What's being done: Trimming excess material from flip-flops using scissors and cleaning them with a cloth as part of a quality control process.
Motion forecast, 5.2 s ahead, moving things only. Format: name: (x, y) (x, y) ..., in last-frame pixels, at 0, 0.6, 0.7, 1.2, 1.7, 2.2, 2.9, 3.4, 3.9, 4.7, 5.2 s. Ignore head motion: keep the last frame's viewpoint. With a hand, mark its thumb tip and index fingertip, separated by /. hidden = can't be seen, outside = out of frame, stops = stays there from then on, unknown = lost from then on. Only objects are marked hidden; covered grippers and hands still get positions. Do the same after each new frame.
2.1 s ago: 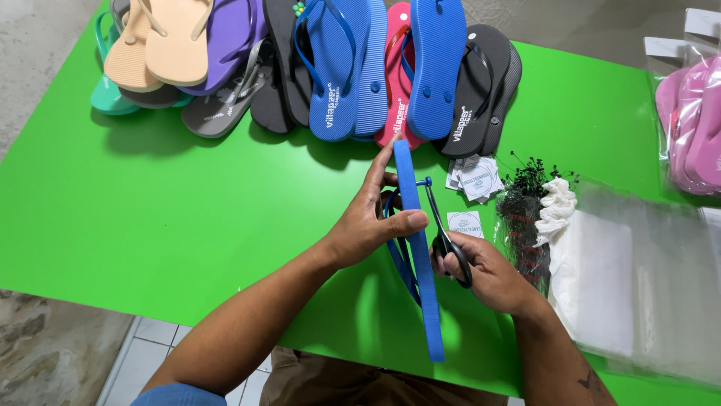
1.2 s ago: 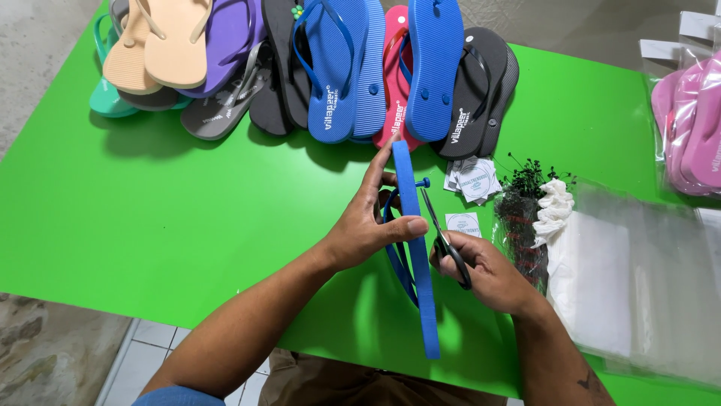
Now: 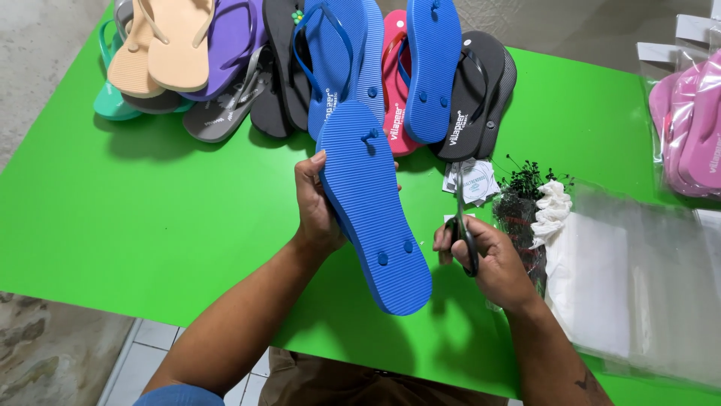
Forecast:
blue flip-flop: (371, 208) (383, 186) (383, 187) (382, 198) (372, 265) (426, 246) (416, 219) (398, 200) (406, 204) (413, 184) (414, 173)
black-handled scissors: (461, 220) (455, 226) (454, 226) (448, 234) (457, 224) (500, 214) (543, 216) (513, 208) (474, 211) (494, 210) (469, 212)
left hand: (322, 146)/(369, 148) (363, 143)/(358, 131) (365, 142)/(357, 131) (343, 135)/(344, 145) (349, 162)/(382, 208) (400, 176)/(404, 175) (402, 171)/(404, 169) (365, 151)/(364, 159) (378, 162)/(369, 165) (401, 180)/(392, 149) (405, 179)/(392, 136)
right hand: (452, 243)/(444, 248) (426, 249)/(445, 240) (426, 251)/(446, 241) (425, 256)/(445, 245) (415, 263)/(432, 239) (451, 228)/(478, 218) (490, 228)/(495, 222) (483, 220)/(469, 219) (441, 227)/(460, 219) (439, 226)/(460, 214) (430, 233)/(446, 209)

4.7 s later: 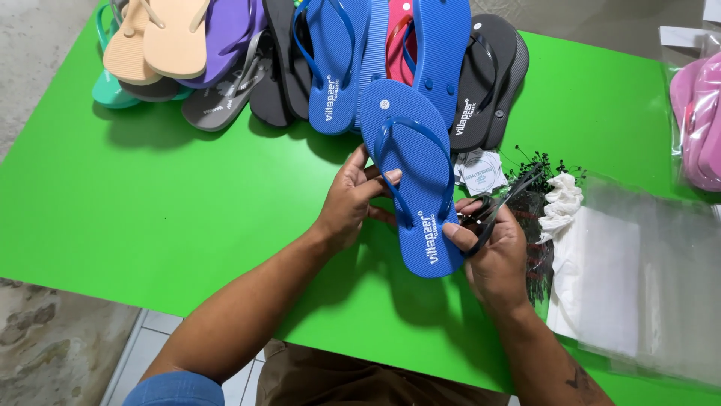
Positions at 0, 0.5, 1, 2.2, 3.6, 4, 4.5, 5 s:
blue flip-flop: (415, 177) (415, 165) (417, 159) (419, 169) (411, 182) (420, 198) (428, 221) (416, 204)
black-handled scissors: (498, 205) (472, 207) (452, 216) (489, 202) (481, 205) (490, 205) (505, 203) (482, 212)
left hand: (401, 172)/(393, 140) (405, 172)/(393, 127) (367, 155)/(367, 114) (383, 163)/(373, 123) (405, 181)/(407, 154) (426, 202)/(421, 167) (436, 213)/(439, 192) (420, 189)/(427, 181)
right hand: (440, 221)/(463, 208) (430, 228)/(448, 203) (430, 233)/(456, 229) (441, 218)/(448, 209) (442, 226)/(442, 217) (440, 223)/(447, 211) (454, 215)/(459, 204) (435, 239)/(442, 205)

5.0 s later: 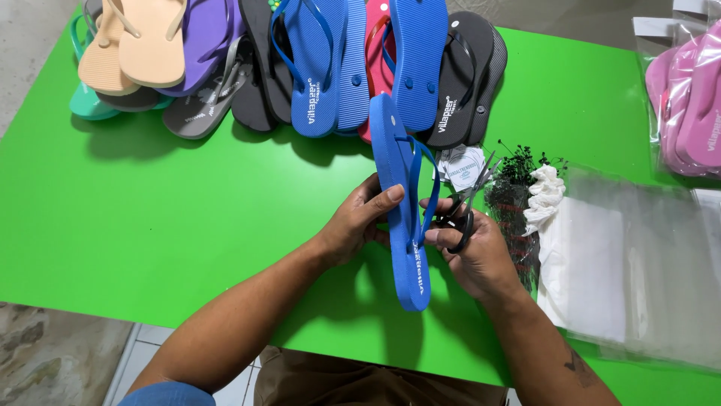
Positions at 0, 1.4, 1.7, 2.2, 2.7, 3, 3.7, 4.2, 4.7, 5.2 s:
blue flip-flop: (401, 203) (427, 242) (414, 240) (408, 229) (396, 208) (387, 196) (388, 200) (389, 203) (387, 206) (385, 216)
black-handled scissors: (466, 208) (519, 207) (513, 206) (517, 210) (497, 197) (443, 220) (440, 226) (442, 223) (451, 228) (432, 234)
left hand: (403, 188)/(411, 180) (438, 259)/(437, 209) (426, 227)/(422, 168) (413, 204)/(422, 173) (393, 184)/(400, 152) (380, 178)/(386, 142) (383, 185)/(390, 148) (386, 187)/(392, 151) (386, 182)/(390, 149) (385, 181)/(391, 154)
right hand: (422, 237)/(427, 203) (461, 214)/(465, 202) (450, 212)/(452, 198) (449, 216)/(455, 187) (467, 207)/(456, 222) (423, 244)/(435, 245) (427, 256)/(453, 259) (432, 250)/(455, 256) (436, 253)/(450, 269) (427, 249)/(434, 278)

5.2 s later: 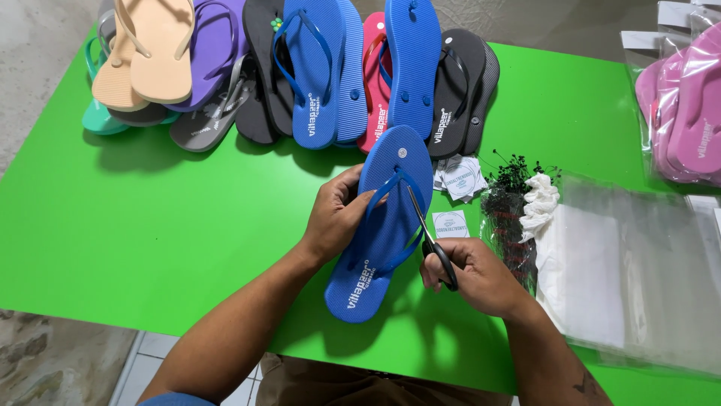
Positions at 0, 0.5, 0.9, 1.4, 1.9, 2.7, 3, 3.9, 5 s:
blue flip-flop: (383, 223) (382, 227) (381, 227) (403, 212) (411, 214) (409, 215) (427, 203) (428, 180) (421, 194)
black-handled scissors: (429, 240) (430, 238) (437, 233) (489, 204) (492, 213) (488, 210) (509, 196) (501, 198) (482, 229)
left hand: (383, 190)/(389, 163) (387, 192)/(393, 168) (383, 187)/(386, 172) (395, 193)/(400, 168) (390, 200)/(404, 166) (383, 192)/(399, 166) (415, 240)/(423, 182) (423, 259)/(409, 165) (387, 235)/(408, 191)
right hand: (424, 255)/(432, 284) (423, 252)/(433, 280) (425, 253)/(436, 274) (449, 216)/(450, 210) (440, 233)/(454, 216) (441, 229)/(456, 217) (462, 209)/(471, 204) (458, 207)/(468, 206) (424, 252)/(437, 233)

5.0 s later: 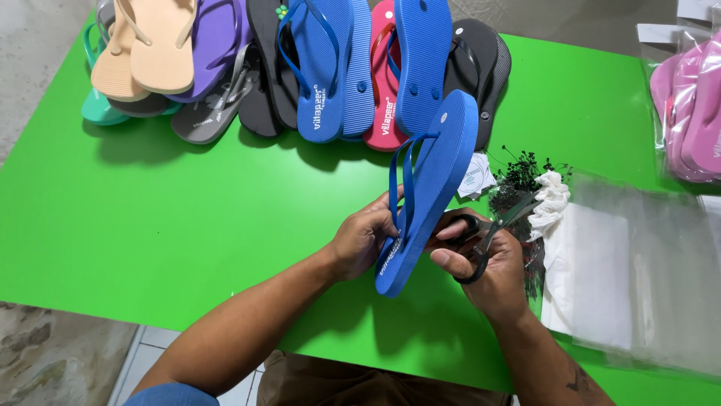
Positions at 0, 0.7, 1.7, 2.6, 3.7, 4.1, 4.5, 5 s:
blue flip-flop: (428, 192) (450, 193) (404, 228) (414, 258) (415, 284) stops
blue flip-flop: (422, 59) (422, 59) (422, 59) (422, 59) (422, 59) (432, 54) (491, 91) (444, 137)
black-handled scissors: (491, 229) (490, 229) (469, 212) (487, 198) (469, 208) (479, 205) (543, 193) (515, 193)
left hand: (392, 232)/(414, 187) (395, 233)/(422, 189) (391, 175)/(401, 167) (403, 208)/(399, 178) (403, 137)/(383, 98) (419, 102)/(391, 67) (454, 178)/(428, 117) (404, 59)/(393, 35)
right hand: (431, 251)/(445, 233) (430, 258)/(442, 234) (414, 230)/(435, 235) (448, 210)/(458, 201) (434, 220)/(446, 207) (445, 217)/(455, 203) (497, 195)/(499, 184) (469, 207)/(472, 197)

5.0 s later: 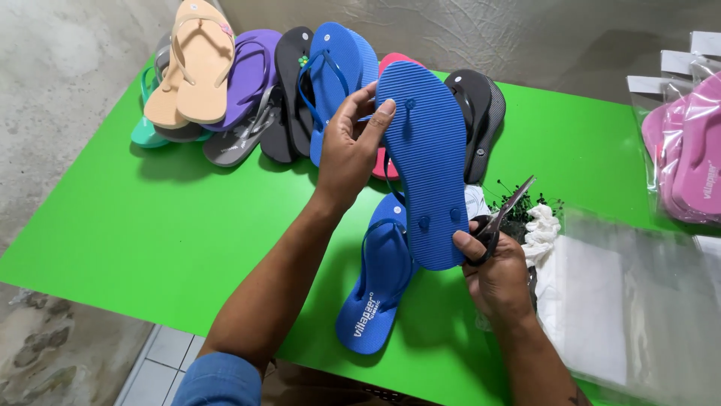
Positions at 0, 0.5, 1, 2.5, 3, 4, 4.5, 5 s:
blue flip-flop: (428, 165) (416, 178) (457, 153) (426, 138) (421, 140) (415, 177) (433, 175) (432, 190)
black-handled scissors: (498, 219) (533, 216) (518, 153) (516, 197) (525, 186) (556, 168) (513, 165) (497, 170)
left hand: (393, 100)/(387, 82) (428, 151)/(424, 108) (452, 194)/(451, 124) (431, 140)/(464, 118) (427, 139)/(458, 114) (402, 105)/(425, 103) (436, 132)/(435, 115) (447, 145)/(452, 140)
right hand: (456, 230)/(459, 222) (485, 211)/(485, 206) (465, 165)/(475, 155) (520, 228)/(548, 229) (519, 226)/(559, 230) (533, 192)/(554, 208) (492, 205)/(536, 197) (483, 207)/(525, 201)

